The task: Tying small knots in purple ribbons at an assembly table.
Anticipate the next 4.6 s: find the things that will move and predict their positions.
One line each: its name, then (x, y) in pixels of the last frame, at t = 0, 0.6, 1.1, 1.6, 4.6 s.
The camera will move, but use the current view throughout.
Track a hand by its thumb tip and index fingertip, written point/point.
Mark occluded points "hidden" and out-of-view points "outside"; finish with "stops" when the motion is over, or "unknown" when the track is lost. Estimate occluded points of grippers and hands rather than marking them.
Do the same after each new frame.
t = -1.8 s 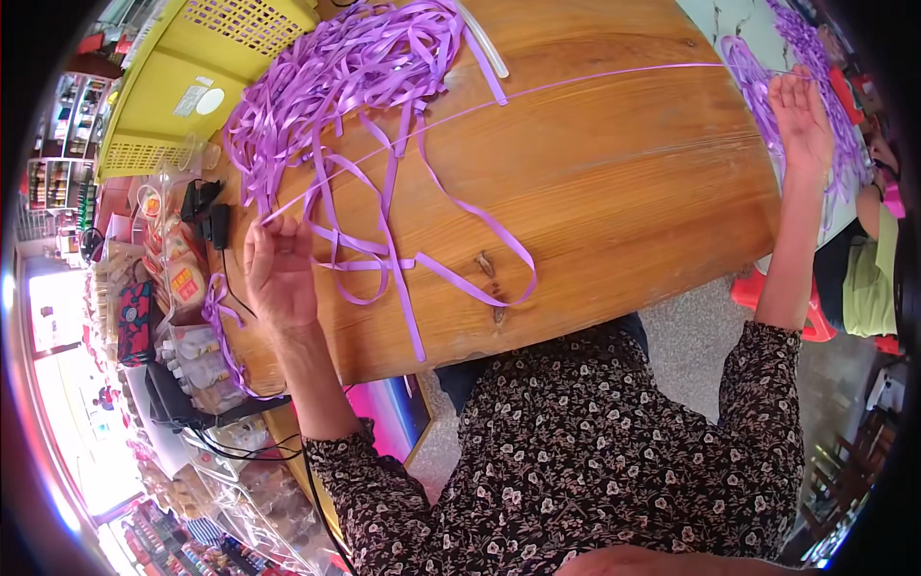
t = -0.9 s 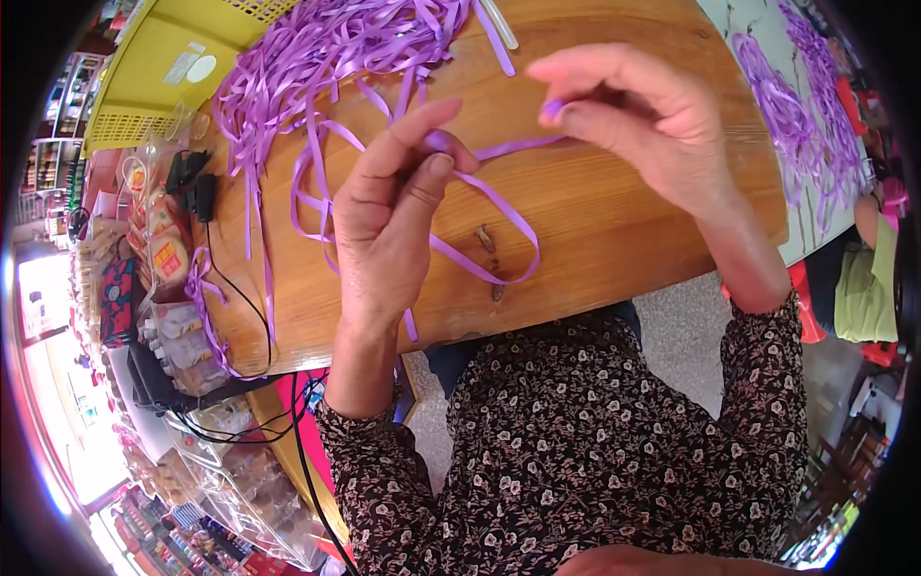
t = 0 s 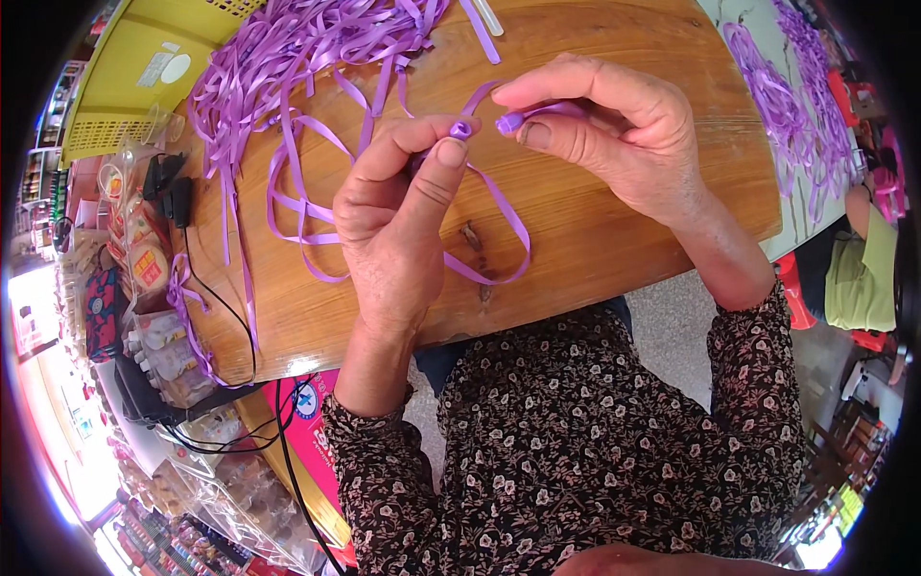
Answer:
purple ribbon with clasp ends: (481, 95) (489, 87) (486, 87) (484, 90) (556, 112)
left hand: (456, 149)/(458, 124) (481, 162)/(483, 135) (488, 166)/(485, 142) (499, 173)/(490, 154) (490, 131)/(495, 127)
right hand: (531, 135)/(505, 104) (526, 154)/(509, 124) (530, 158)/(506, 132) (541, 161)/(514, 137) outside

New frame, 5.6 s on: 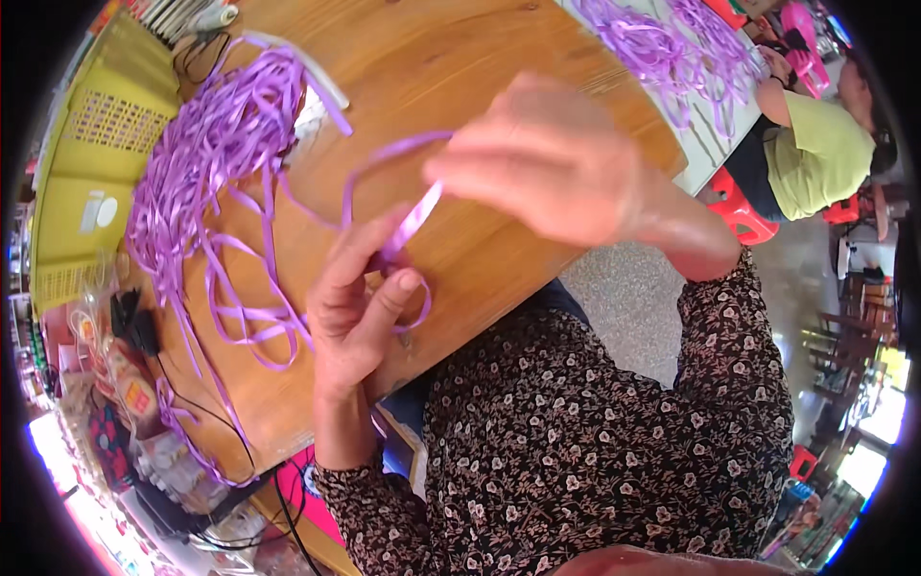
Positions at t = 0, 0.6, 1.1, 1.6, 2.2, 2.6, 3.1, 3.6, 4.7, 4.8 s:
purple ribbon with clasp ends: (381, 154) (703, 15) hidden hidden hidden hidden hidden hidden hidden hidden
purple ribbon with beads: hidden hidden hidden (269, 116) (333, 209) (371, 168) (276, 244) (367, 141) (364, 152) (365, 149)
left hand: (408, 272)/(395, 220) (350, 227)/(344, 201) (292, 219)/(311, 207) (300, 214)/(320, 202) (354, 194)/(308, 168) (305, 231)/(296, 211) (363, 169)/(329, 134) (355, 159)/(351, 158) (357, 161)/(357, 152) (354, 160)/(355, 150)
right hand: (496, 187)/(452, 158) outside (322, 95)/(302, 94) (298, 102)/(283, 95) (363, 185)/(326, 179) (487, 106)/(468, 95) (407, 170)/(389, 161) (427, 116)/(406, 108) (391, 152)/(365, 134) (389, 155)/(365, 137)

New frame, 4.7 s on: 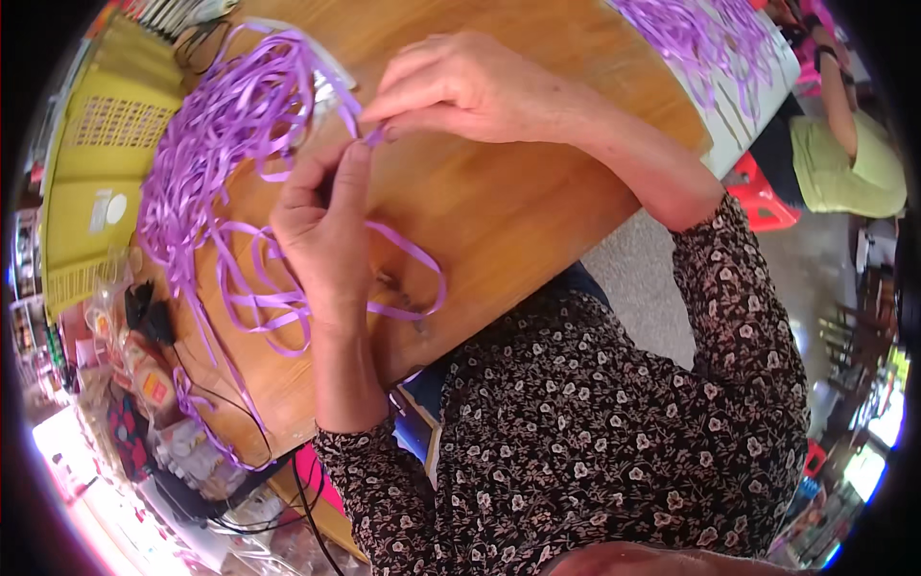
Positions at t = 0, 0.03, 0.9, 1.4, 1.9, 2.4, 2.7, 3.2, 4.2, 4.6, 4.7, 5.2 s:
purple ribbon with beads: (373, 138) (373, 135) (382, 155) (362, 128) (364, 132) (373, 136) (381, 148) (388, 149) (374, 150) (372, 149) (384, 148) (394, 142)
left hand: (366, 148)/(366, 139) (363, 146)/(364, 136) (355, 147)/(354, 141) (370, 149)/(363, 133) (377, 141)/(374, 135) (364, 149)/(371, 136) (376, 150)/(381, 144) (387, 156)/(387, 147) (361, 161)/(372, 147) (359, 157)/(374, 145) (363, 155)/(379, 143) (384, 157)/(395, 137)
right hand: (400, 137)/(373, 121) (398, 140)/(373, 124) (415, 150)/(395, 151) (399, 137)/(362, 127) (396, 137)/(372, 120) (399, 146)/(384, 134) (412, 127)/(380, 125) (407, 130)/(388, 115) (392, 126)/(382, 135) (396, 139)/(367, 126) (399, 136)/(377, 133) (415, 128)/(409, 127)

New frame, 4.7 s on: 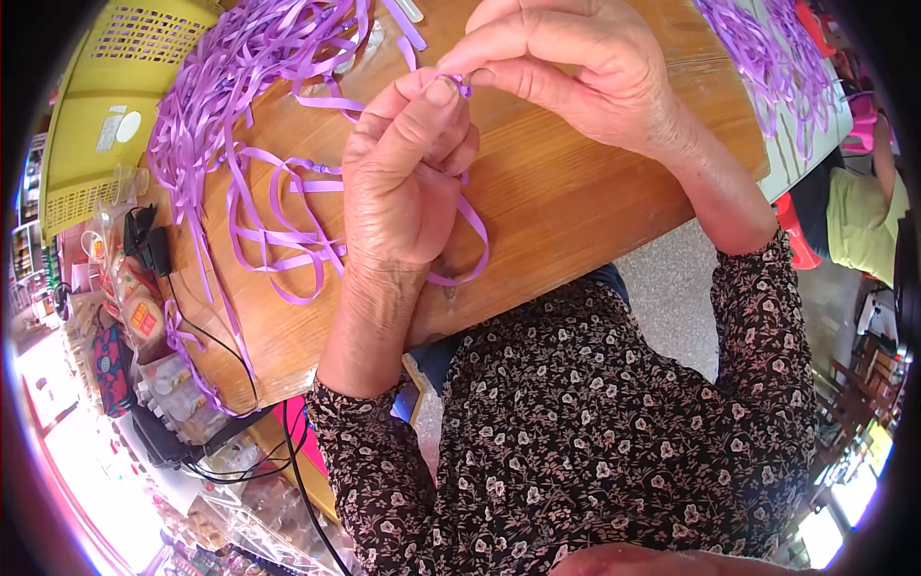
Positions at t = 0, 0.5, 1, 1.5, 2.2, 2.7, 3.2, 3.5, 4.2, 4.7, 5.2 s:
purple ribbon with beads: (458, 82) (469, 78) (468, 76) (464, 77) (451, 80) (459, 71) (460, 76) (451, 71) (437, 117) (294, 58) (342, 113)
left hand: (428, 87)/(447, 78) (452, 93)/(466, 75) (458, 98)/(457, 83) (446, 87)/(459, 80) (437, 94)/(438, 85) (433, 94)/(438, 88) (440, 95)/(441, 90) (427, 93)/(428, 86) (471, 89)/(475, 86) (338, 87)/(439, 69) (130, 200)/(145, 155)
right hand: (482, 70)/(461, 58) (500, 67)/(496, 63) (506, 63)/(497, 59) (493, 83)/(450, 41) (490, 59)/(479, 50) (499, 47)/(483, 29) (492, 51)/(497, 54) (503, 54)/(505, 40) (525, 51)/(498, 39) (483, 202)/(426, 124) (541, 49)/(523, 37)

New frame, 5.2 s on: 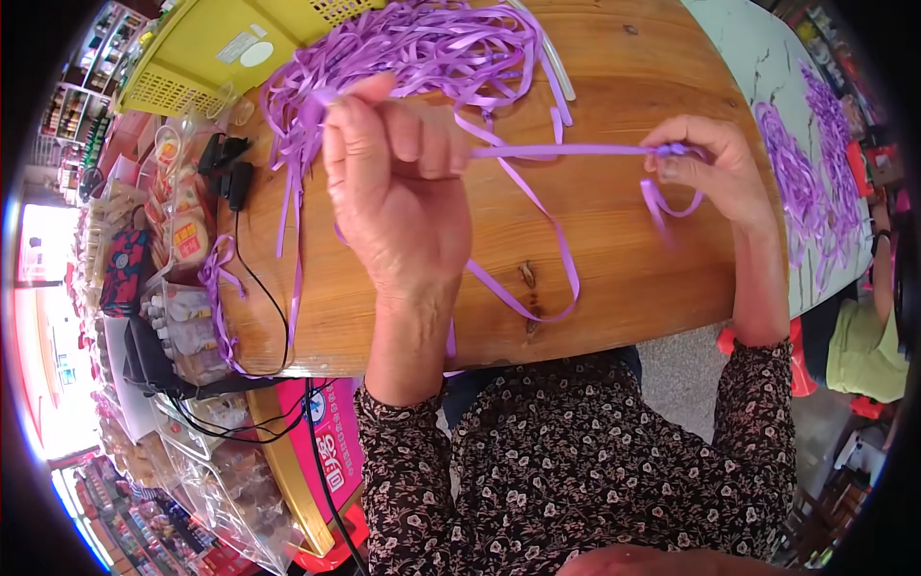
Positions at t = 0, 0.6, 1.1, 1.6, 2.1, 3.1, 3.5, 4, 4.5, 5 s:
purple ribbon with beads: (540, 150) (488, 130) (551, 118) (476, 156) (474, 142) (489, 143) (489, 142) (481, 142) (477, 139) (476, 150)
left hand: (337, 105)/(381, 78) (592, 141)/(582, 105) (492, 112)/(487, 85) (616, 167)/(624, 177) (581, 162)/(575, 144) (601, 168)/(601, 170) (601, 166)/(604, 167) (585, 159)/(589, 162) (585, 158)/(587, 156) (597, 161)/(594, 156)
right hand: (662, 161)/(651, 146) (620, 167)/(610, 163) (651, 134)/(650, 131) (633, 159)/(633, 145) (634, 151)/(629, 137) (637, 159)/(626, 130) (620, 173)/(610, 141) (620, 183)/(609, 140) (623, 169)/(614, 150) (644, 179)/(623, 171)

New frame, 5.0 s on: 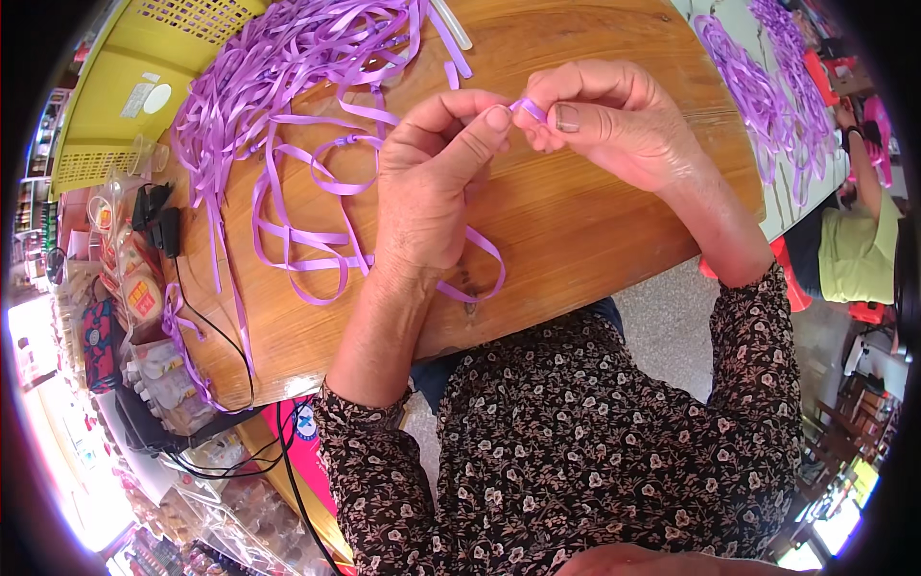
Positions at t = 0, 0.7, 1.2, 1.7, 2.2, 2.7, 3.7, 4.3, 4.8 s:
purple ribbon with beads: (350, 140) (356, 142) (355, 142) (356, 142) (356, 144) (365, 138) stops
left hand: (498, 112)/(495, 107) (504, 123)/(500, 102) (490, 115)/(497, 112) (500, 122)/(502, 121) (510, 133)/(505, 134) (512, 126)/(507, 122) (496, 120)/(502, 116) (511, 133)/(513, 123) (522, 135)/(515, 109)
right hand: (557, 120)/(531, 116) (525, 123)/(498, 98) (524, 128)/(507, 94) (523, 108)/(510, 91) (544, 130)/(531, 121) (546, 137)/(545, 120) (532, 125)/(525, 110) (540, 126)/(539, 117) (550, 107)/(542, 104)

